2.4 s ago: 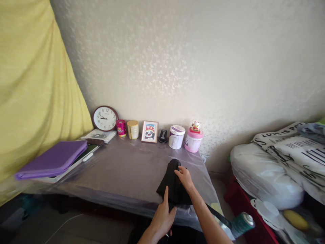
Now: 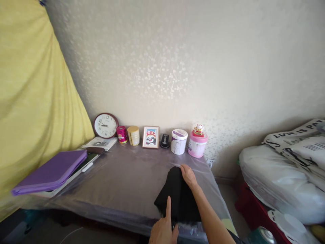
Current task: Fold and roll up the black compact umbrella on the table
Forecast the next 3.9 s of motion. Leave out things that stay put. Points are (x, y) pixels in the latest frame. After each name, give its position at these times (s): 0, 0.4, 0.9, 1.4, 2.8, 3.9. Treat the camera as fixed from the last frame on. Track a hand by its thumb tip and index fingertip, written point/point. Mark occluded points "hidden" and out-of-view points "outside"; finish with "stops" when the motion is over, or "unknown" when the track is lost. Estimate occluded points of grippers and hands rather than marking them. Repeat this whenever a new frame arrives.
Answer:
right hand: (182, 167)/(179, 166) (195, 181)/(191, 183) (186, 183)/(185, 181) (177, 181)/(178, 175) (170, 183)/(165, 181) (191, 179)/(187, 180)

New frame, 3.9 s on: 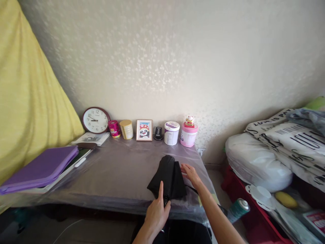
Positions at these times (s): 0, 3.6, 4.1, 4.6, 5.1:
black compact umbrella: (167, 179) hidden (174, 178) (174, 181) (173, 182)

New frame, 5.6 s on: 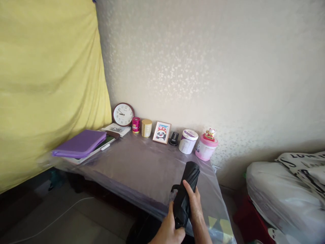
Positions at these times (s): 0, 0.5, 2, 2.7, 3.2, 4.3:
black compact umbrella: (185, 194) (187, 195) (180, 188) (179, 190) (177, 192) (178, 192)
left hand: (185, 231)/(181, 205) (188, 232)/(183, 204) (176, 208)/(176, 189) (174, 213)/(175, 192) (161, 224)/(168, 194) (164, 217)/(168, 192)

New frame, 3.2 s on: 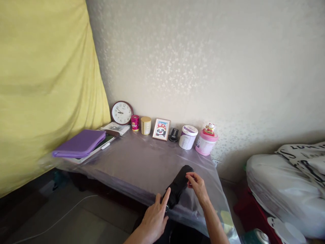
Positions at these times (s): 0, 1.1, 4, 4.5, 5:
black compact umbrella: (178, 186) (179, 187) (192, 184) (195, 190) (194, 194)
left hand: (163, 217)/(169, 189) (165, 211)/(168, 186) (183, 207)/(183, 190) (180, 207)/(178, 190) (175, 209)/(176, 188)
right hand: (186, 174)/(185, 174) (205, 192)/(203, 189) (209, 207)/(206, 208) (232, 213)/(230, 210) (193, 170)/(187, 167)

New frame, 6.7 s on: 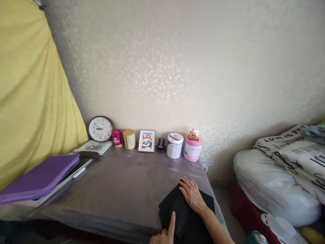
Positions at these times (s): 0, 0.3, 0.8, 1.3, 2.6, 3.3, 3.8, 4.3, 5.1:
black compact umbrella: (184, 211) (183, 211) (185, 204) (184, 204) (183, 202) (182, 202) (182, 202) (183, 203) (180, 202)
left hand: (166, 239)/(173, 214) outside/(169, 212) (174, 235)/(168, 205) (175, 235)/(168, 207) (183, 240)/(181, 210) (169, 232)/(176, 207) (173, 235)/(175, 206) (171, 239)/(173, 206) (171, 242)/(174, 210)
right hand: (182, 187)/(178, 182) (184, 178)/(181, 180) (210, 197)/(209, 196) (202, 200)/(201, 196) (170, 194)/(165, 193) (178, 182)/(174, 180) (197, 178)/(195, 176) (208, 198)/(204, 201) (179, 179)/(178, 177)

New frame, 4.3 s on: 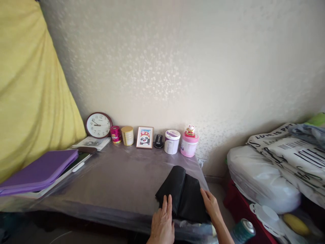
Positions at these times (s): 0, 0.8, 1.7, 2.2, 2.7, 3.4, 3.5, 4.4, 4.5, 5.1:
left hand: (167, 224)/(169, 196) (166, 227)/(170, 200) (171, 221)/(173, 196) (167, 223)/(170, 197) (168, 221)/(169, 196) (169, 217)/(168, 195) (169, 217)/(167, 195) (169, 213)/(166, 192) (169, 211)/(165, 192) (168, 215)/(166, 194)
right hand: (201, 189)/(198, 192) (175, 172)/(175, 170) (169, 181)/(165, 181) (172, 183)/(168, 182) (179, 167)/(176, 166) (198, 187)/(196, 193) unknown

